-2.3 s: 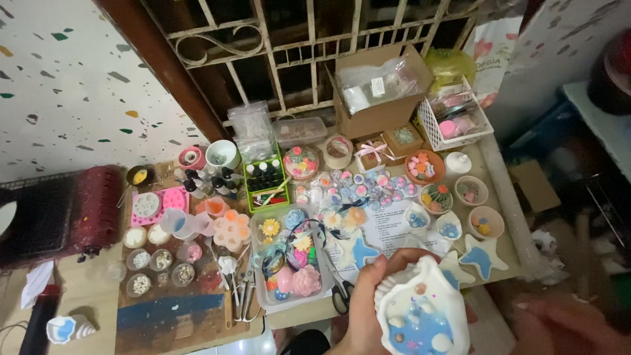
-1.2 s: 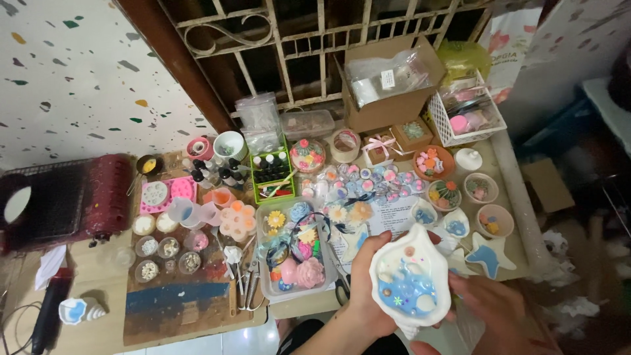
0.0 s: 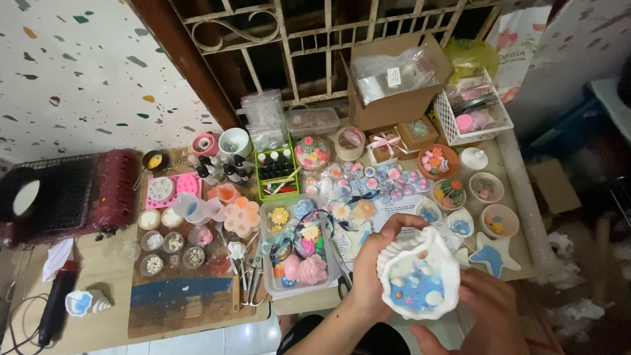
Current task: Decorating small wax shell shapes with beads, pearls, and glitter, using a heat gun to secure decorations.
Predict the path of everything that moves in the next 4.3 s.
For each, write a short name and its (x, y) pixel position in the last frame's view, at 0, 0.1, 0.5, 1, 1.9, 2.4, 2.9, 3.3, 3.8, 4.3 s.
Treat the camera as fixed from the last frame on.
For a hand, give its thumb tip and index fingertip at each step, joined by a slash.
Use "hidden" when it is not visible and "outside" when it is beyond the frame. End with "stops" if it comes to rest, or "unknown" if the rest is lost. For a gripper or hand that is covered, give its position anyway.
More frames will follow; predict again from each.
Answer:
decorated white conch shell with blue wax and beads: (418, 276) (419, 276) (418, 268) (414, 263) (411, 260) (412, 256) (425, 223) (395, 217) (383, 214) (383, 214)
left hand: (388, 231)/(422, 225) (388, 231)/(422, 225) (386, 225)/(416, 221) (380, 225)/(408, 221) (382, 224)/(394, 219) (388, 224)/(420, 220) (360, 215)/(370, 205) (306, 257)/(300, 246) (316, 288)/(309, 260) (253, 240)/(272, 244)
right hand: (417, 326)/(433, 280) (416, 324)/(447, 281) (420, 323)/(453, 284) (418, 322)/(425, 288) (407, 289)/(407, 241) (431, 273)/(460, 247) (418, 222)/(463, 188) (382, 227)/(405, 207) (318, 264)/(326, 249) (286, 263)/(290, 248)

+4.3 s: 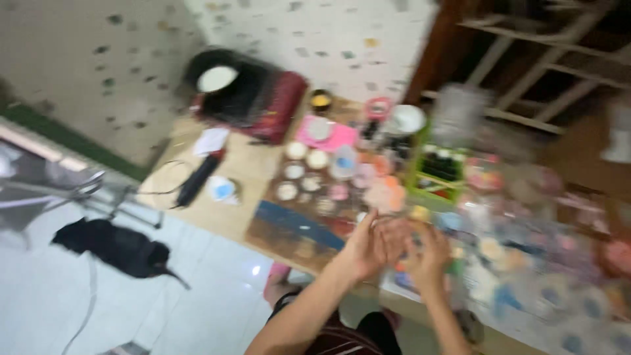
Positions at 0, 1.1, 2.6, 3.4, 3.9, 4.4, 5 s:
plain white conch shell with blue wax: (223, 190) (223, 190) (206, 245) (207, 242) (210, 243) (214, 242) (217, 240)
black and red corded heat gun: (198, 178) (164, 224) (8, 210) outside outside (8, 186) (18, 183)
left hand: (373, 211)/(395, 218) (201, 253)/(191, 238) (218, 263)/(224, 226) (215, 215)/(230, 212) (214, 210)/(226, 213) (215, 209)/(236, 209) (218, 208)/(240, 209)
right hand: (410, 239)/(413, 224) (238, 286)/(240, 277) (124, 237)/(139, 200) (45, 199)/(49, 163) (38, 189)/(35, 163) (49, 182)/(50, 156) (56, 177)/(54, 148)

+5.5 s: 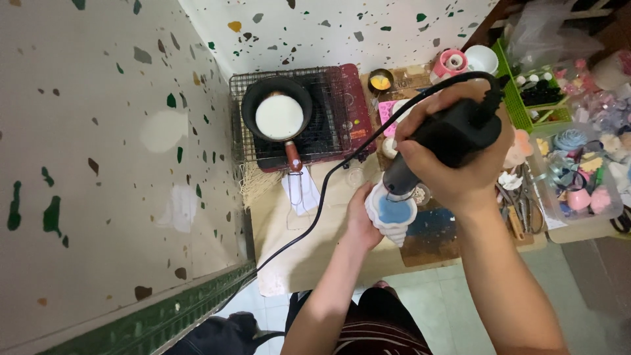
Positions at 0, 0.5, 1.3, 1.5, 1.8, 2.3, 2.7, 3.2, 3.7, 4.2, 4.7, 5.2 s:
black and red corded heat gun: (444, 141) (443, 146) (425, 166) (422, 171) (429, 155) (439, 155) (440, 155) (426, 169) (433, 155) (443, 159) (424, 172) (436, 158)
right hand: (401, 141)/(437, 108) (402, 142)/(438, 115) (384, 167)/(415, 141) (382, 173)/(411, 146) (387, 156)/(419, 130) (395, 153)/(429, 127) (398, 155)/(432, 129) (382, 172)/(412, 147) (393, 158)/(423, 134) (400, 161)/(432, 135) (381, 179)/(408, 146) (393, 163)/(424, 136)

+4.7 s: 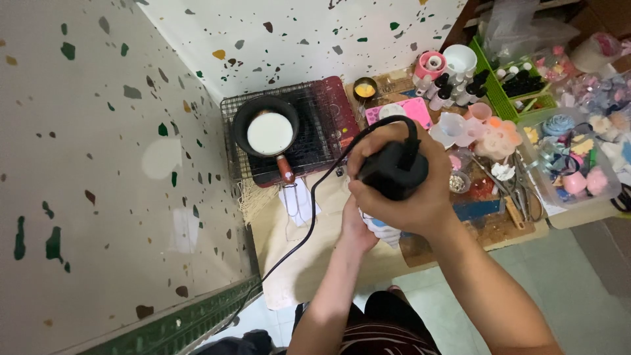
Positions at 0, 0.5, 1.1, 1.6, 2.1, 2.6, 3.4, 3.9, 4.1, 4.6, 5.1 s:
plain white conch shell with blue wax: (383, 227) (384, 218) (382, 224) (380, 220) (379, 216) (391, 226) (400, 230) stops
black and red corded heat gun: (390, 173) (400, 157) (390, 167) (387, 190) (430, 275) (447, 293) (454, 286) (454, 285) (451, 289) stops
left hand: (362, 181)/(386, 173) (362, 187)/(387, 182) (362, 182)/(385, 174) (352, 176)/(377, 167) (354, 192)/(381, 188) (365, 200)/(394, 198) (374, 203)/(393, 206) stops
right hand: (353, 183)/(372, 149) (362, 166)/(386, 138) (350, 179)/(375, 147) (347, 203)/(372, 170) (454, 322)/(451, 297) (490, 345)/(486, 341) (507, 353)/(506, 327) (509, 350)/(508, 323) outside/(508, 328) outside/(502, 329) outside/(500, 331)

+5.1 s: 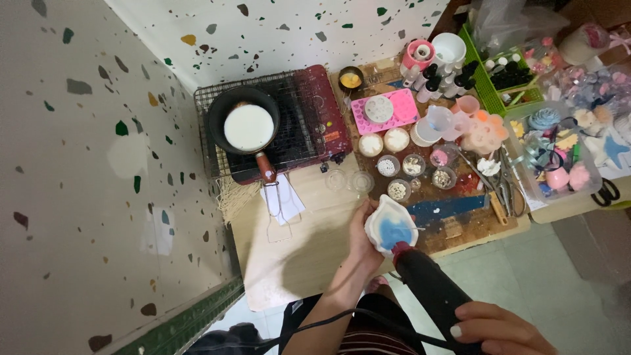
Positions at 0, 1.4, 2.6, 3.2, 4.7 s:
black and red corded heat gun: (434, 291) (440, 291) (439, 289) (447, 290) (447, 194)
right hand: outside/(488, 335) outside/(490, 334) outside/(491, 334) outside/(502, 336) (404, 190)/(446, 165)

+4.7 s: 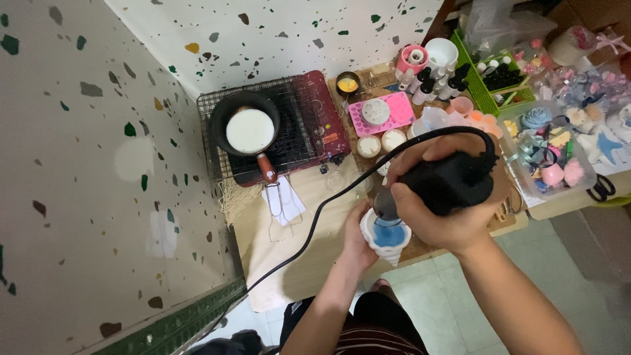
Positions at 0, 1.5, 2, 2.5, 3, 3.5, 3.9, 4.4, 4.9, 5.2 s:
plain white conch shell with blue wax: (386, 235) (384, 238) (384, 236) (384, 234) (384, 233) (385, 233) (384, 234) (396, 227) (409, 250) (390, 251)
black and red corded heat gun: (434, 187) (419, 192) (418, 188) (419, 186) (425, 184) (423, 184) (424, 187) (324, 261) (319, 247) (300, 225)
left hand: (364, 201)/(386, 199) (362, 201)/(385, 197) (362, 201)/(384, 199) (362, 202)/(385, 199) (361, 201)/(384, 198) (362, 200)/(386, 197) (363, 200)/(385, 197) (375, 202)/(397, 203) (392, 224)/(412, 229) (375, 229)/(393, 232)
right hand: (394, 186)/(431, 160) (382, 190)/(414, 165) (382, 186)/(412, 158) (383, 183)/(414, 154) (387, 181)/(417, 154) (387, 183)/(417, 156) (388, 184)/(420, 156) (284, 331)/(274, 294) (300, 286)/(295, 286) (289, 275)/(289, 274)

